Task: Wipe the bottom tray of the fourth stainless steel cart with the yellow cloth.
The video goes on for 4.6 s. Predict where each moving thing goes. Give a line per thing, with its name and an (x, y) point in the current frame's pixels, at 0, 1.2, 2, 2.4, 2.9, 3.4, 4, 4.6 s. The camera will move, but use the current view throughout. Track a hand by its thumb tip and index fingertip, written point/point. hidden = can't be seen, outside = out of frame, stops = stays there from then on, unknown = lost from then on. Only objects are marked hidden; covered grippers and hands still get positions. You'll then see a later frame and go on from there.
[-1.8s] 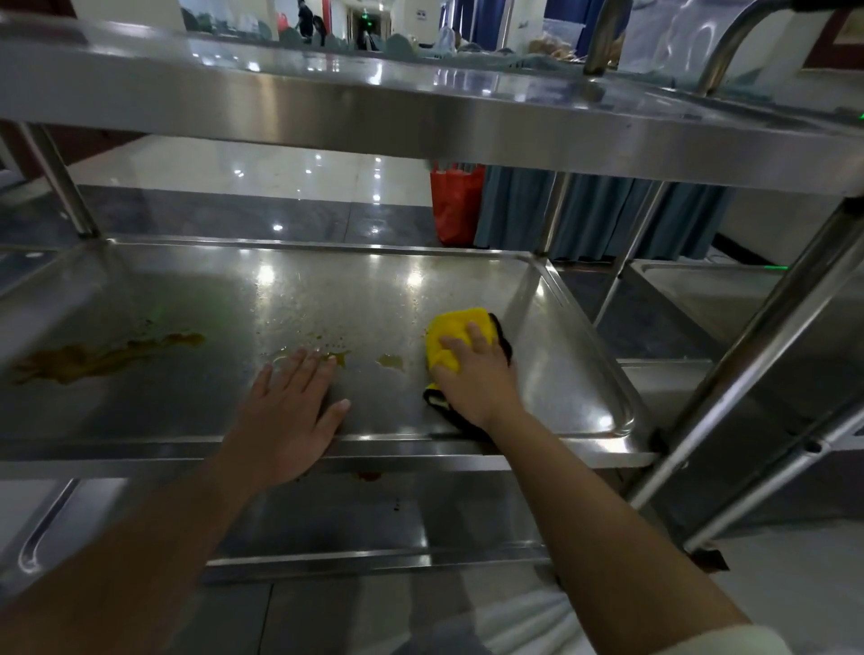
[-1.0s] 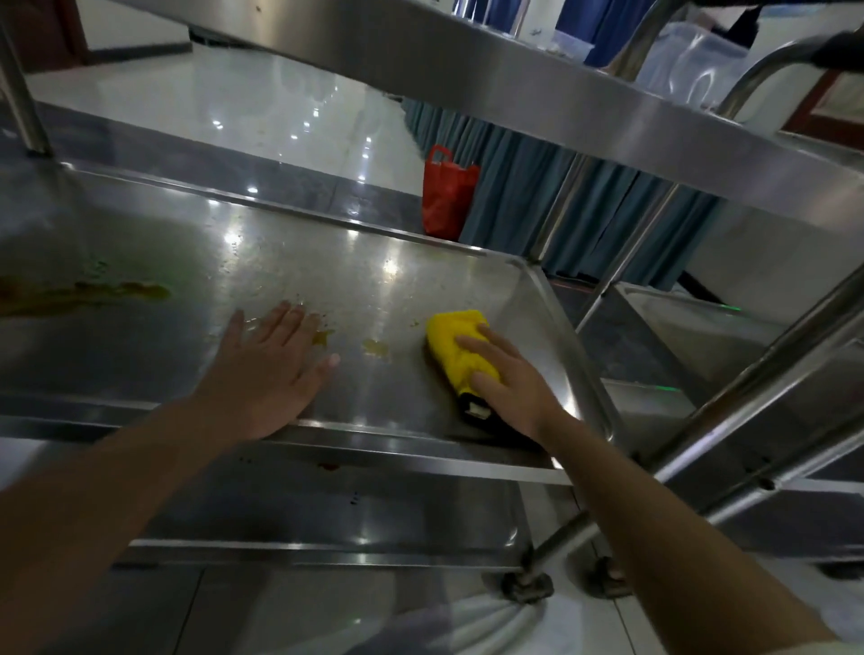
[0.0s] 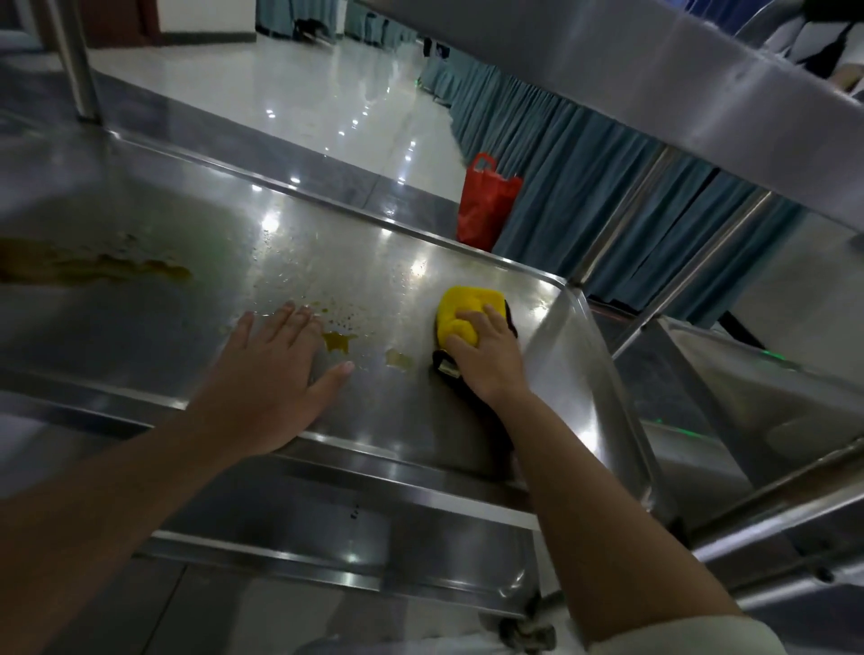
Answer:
yellow cloth with black trim: (473, 331) (248, 316) (77, 280) (15, 292) outside outside outside outside
left hand: (349, 360)/(322, 311) (98, 316)/(111, 268) outside outside outside outside outside outside
right hand: (448, 336)/(457, 312) (203, 310)/(242, 281) (10, 281)/(75, 237) outside/(31, 255) outside outside outside outside

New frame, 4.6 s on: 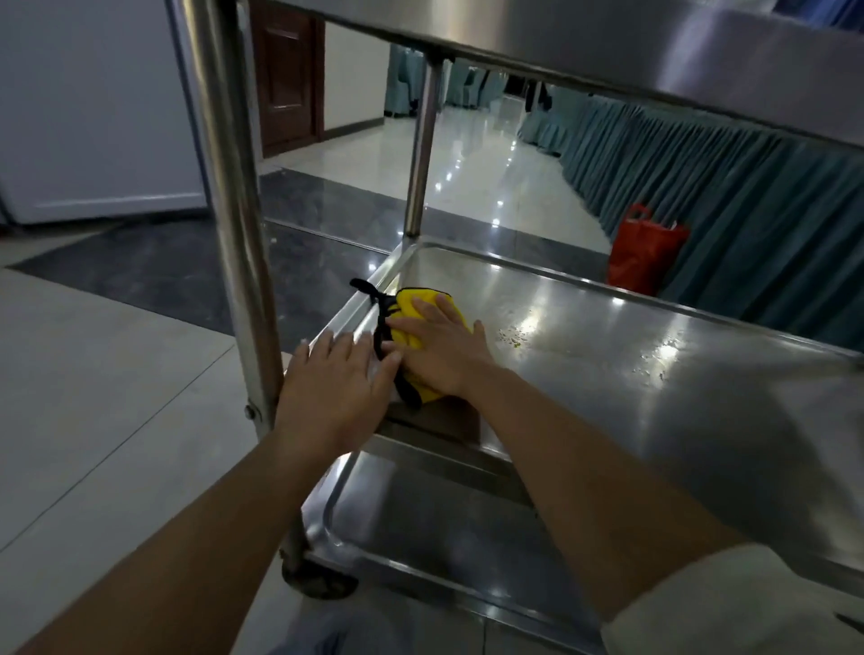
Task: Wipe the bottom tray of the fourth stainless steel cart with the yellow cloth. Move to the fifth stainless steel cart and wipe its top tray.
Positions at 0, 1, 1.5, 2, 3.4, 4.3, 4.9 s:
yellow cloth with black trim: (421, 339) (783, 458) outside hidden outside outside outside
left hand: (390, 355)/(375, 339) (593, 414)/(554, 392) (797, 570)/(694, 489) unknown
right hand: (385, 343)/(386, 318) (747, 467)/(752, 417) outside unknown

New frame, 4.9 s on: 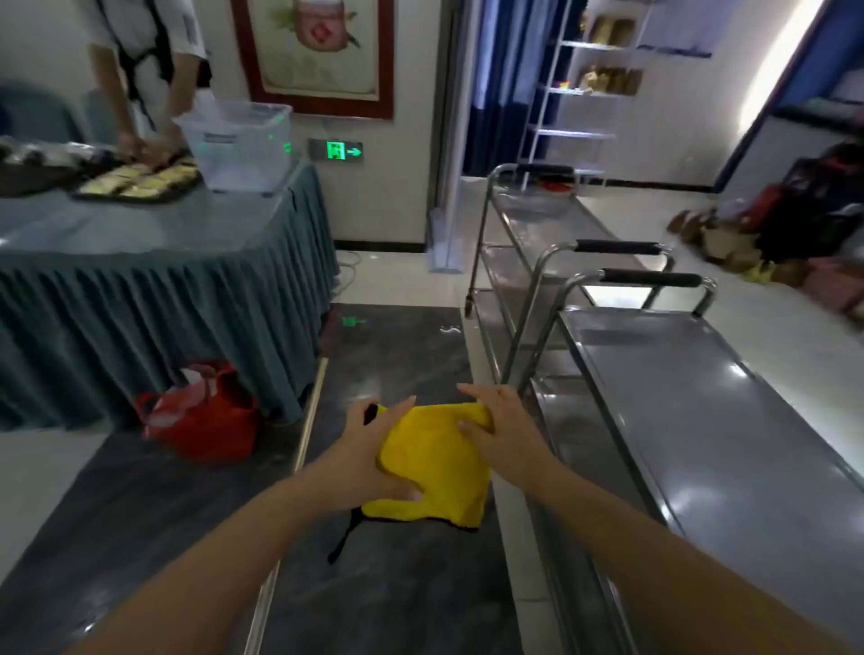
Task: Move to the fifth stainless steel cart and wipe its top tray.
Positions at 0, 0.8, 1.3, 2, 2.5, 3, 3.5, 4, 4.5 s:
yellow cloth with black trim: (431, 462) (524, 363) (544, 376) (584, 485) (596, 494) (649, 582) outside (638, 571) (626, 547)
left hand: (420, 498)/(412, 397) (524, 354)/(516, 358) (532, 364)/(552, 353) (579, 471)/(578, 462) (587, 463)/(598, 452) (587, 477)/(605, 469) (604, 511)/(624, 500) (602, 509)/(618, 493) (604, 504)/(614, 481)
right hand: (462, 423)/(460, 386) (536, 379)/(541, 350) (549, 384)/(563, 378) (612, 499)/(620, 490) (585, 462)/(611, 482) (646, 555)/(667, 560) (665, 628)/(709, 648) (622, 555)/(654, 547) (609, 521)/(643, 521)

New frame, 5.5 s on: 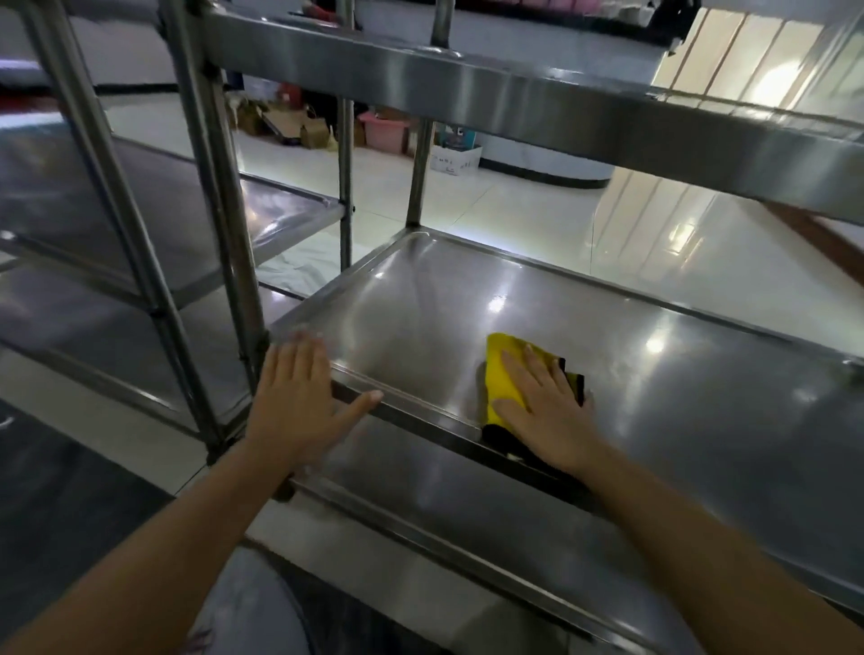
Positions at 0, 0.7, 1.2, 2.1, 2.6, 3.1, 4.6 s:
yellow cloth with black trim: (529, 392) (400, 371) (362, 326) (517, 361) (728, 429) (704, 476) (591, 550)
left hand: (377, 393)/(323, 328) (367, 419)/(303, 330) (353, 403)/(303, 328) (475, 374)/(460, 350) (487, 379)/(456, 365) (601, 434)/(566, 395) (491, 522)/(487, 493)
right hand: (494, 396)/(503, 346) (390, 381)/(369, 339) (332, 320)/(331, 291) (492, 355)/(491, 325) (682, 410)/(702, 385) (678, 490)/(685, 446) (588, 578)/(587, 528)

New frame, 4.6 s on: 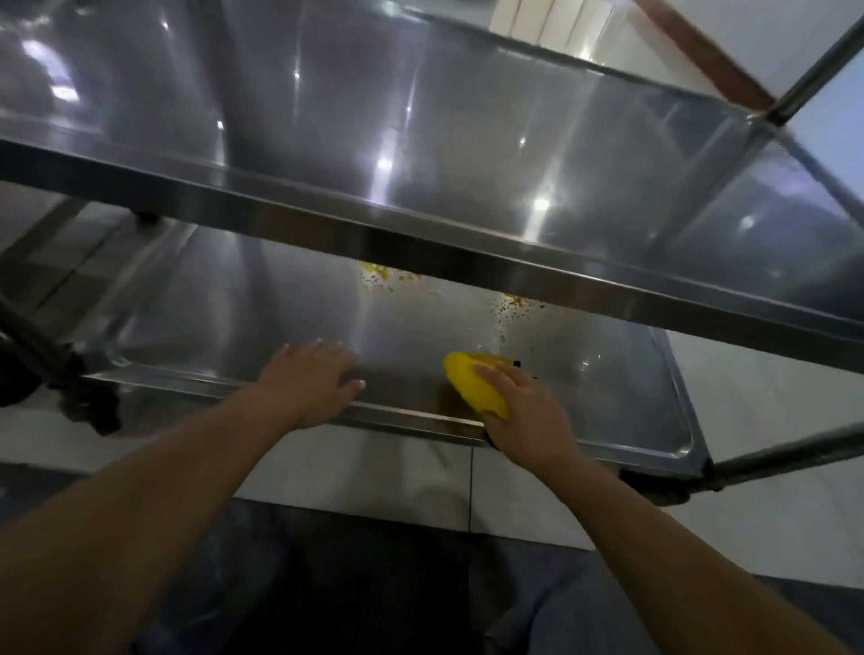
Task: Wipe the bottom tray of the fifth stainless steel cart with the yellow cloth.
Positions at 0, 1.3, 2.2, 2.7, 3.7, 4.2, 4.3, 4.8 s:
yellow cloth with black trim: (483, 382) (545, 388) (463, 378) (372, 370) (231, 353) (185, 322) (173, 312) (361, 341)
left hand: (362, 379)/(357, 347) (403, 408)/(366, 354) (369, 407)/(307, 362) (337, 421)/(296, 370) (241, 432)/(155, 375) (227, 453)/(157, 381) (225, 451)/(157, 380) (272, 382)/(221, 350)
right hand: (482, 412)/(478, 360) (539, 408)/(537, 366) (447, 388)/(450, 352) (351, 401)/(350, 352) (220, 378)/(198, 343) (154, 340)/(147, 304) (143, 337)/(137, 297) (345, 359)/(353, 319)

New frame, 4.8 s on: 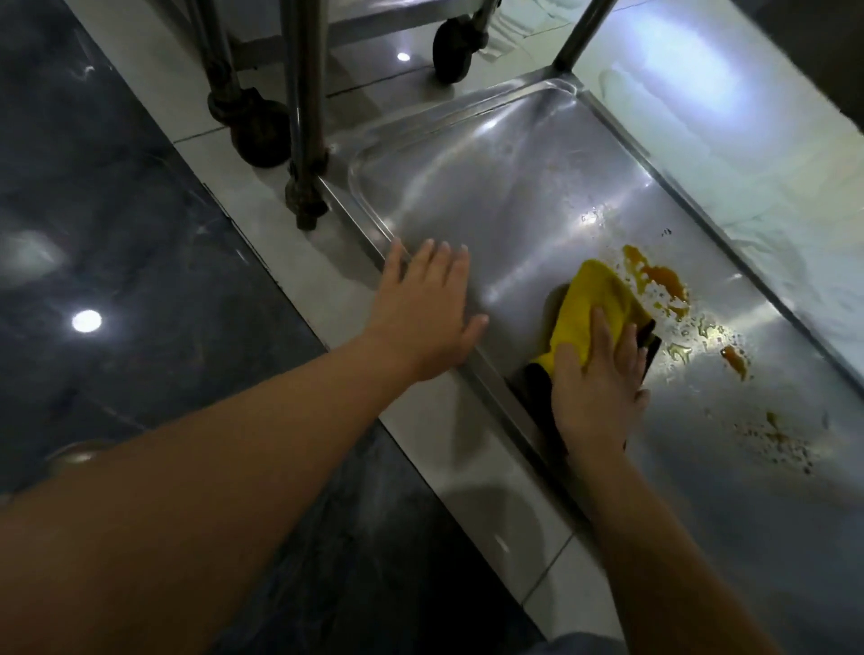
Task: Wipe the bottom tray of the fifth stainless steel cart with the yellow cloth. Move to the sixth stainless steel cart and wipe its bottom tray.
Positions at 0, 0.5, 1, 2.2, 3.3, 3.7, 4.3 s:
yellow cloth with black trim: (595, 338) (554, 265) (722, 435) outside outside outside hidden
left hand: (484, 310)/(458, 241) (511, 337)/(485, 257) (534, 356)/(513, 277) (689, 513)/(648, 400) (670, 507)/(657, 424) (610, 628)/(613, 524) unknown
right hand: (567, 344)/(600, 307) (522, 275)/(540, 232) (697, 443)/(724, 408) outside outside outside unknown

